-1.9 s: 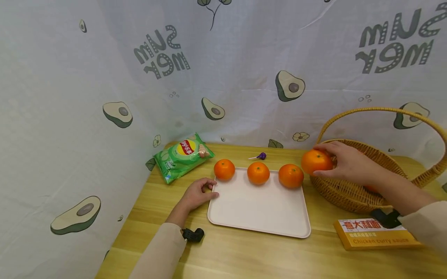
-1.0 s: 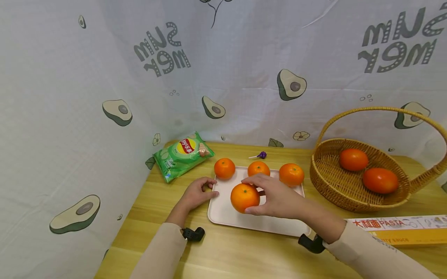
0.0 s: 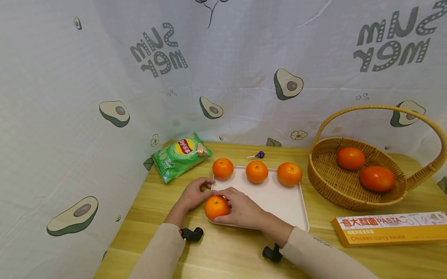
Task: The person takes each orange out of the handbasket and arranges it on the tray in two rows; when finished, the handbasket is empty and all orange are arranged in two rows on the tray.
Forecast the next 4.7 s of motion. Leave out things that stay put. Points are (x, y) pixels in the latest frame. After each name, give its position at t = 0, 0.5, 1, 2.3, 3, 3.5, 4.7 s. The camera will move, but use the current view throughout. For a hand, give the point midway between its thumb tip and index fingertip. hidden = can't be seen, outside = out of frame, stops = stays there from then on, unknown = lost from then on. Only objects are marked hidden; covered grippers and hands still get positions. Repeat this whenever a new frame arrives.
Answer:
right hand: (221, 208) (219, 208) (222, 206) (343, 175) (373, 176) (373, 178) (379, 180)

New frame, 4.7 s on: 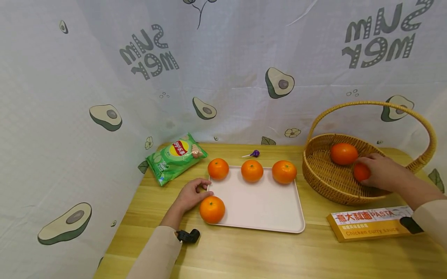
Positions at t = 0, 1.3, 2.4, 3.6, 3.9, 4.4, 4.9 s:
orange: (367, 172) (348, 161) (288, 181) (254, 202) (252, 205) (251, 212) (251, 212)
right hand: (372, 174) (353, 163) (287, 184) (257, 204) (255, 209) (255, 216) (254, 215)

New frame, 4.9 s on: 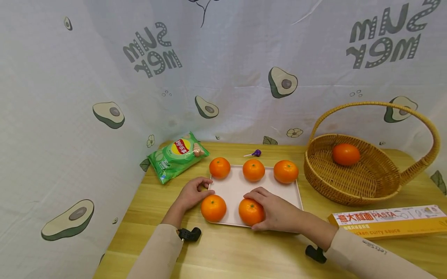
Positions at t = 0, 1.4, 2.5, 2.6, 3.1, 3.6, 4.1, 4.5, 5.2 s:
right hand: (256, 215) (350, 153) (355, 148) (356, 149) (357, 148) (355, 149) stops

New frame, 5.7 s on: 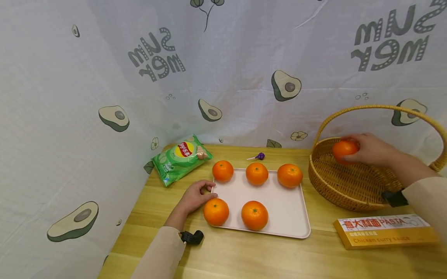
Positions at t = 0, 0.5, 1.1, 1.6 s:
orange: (346, 152) (331, 166) (298, 200) (294, 217)
right hand: (352, 150) (333, 167) (301, 203) (297, 223)

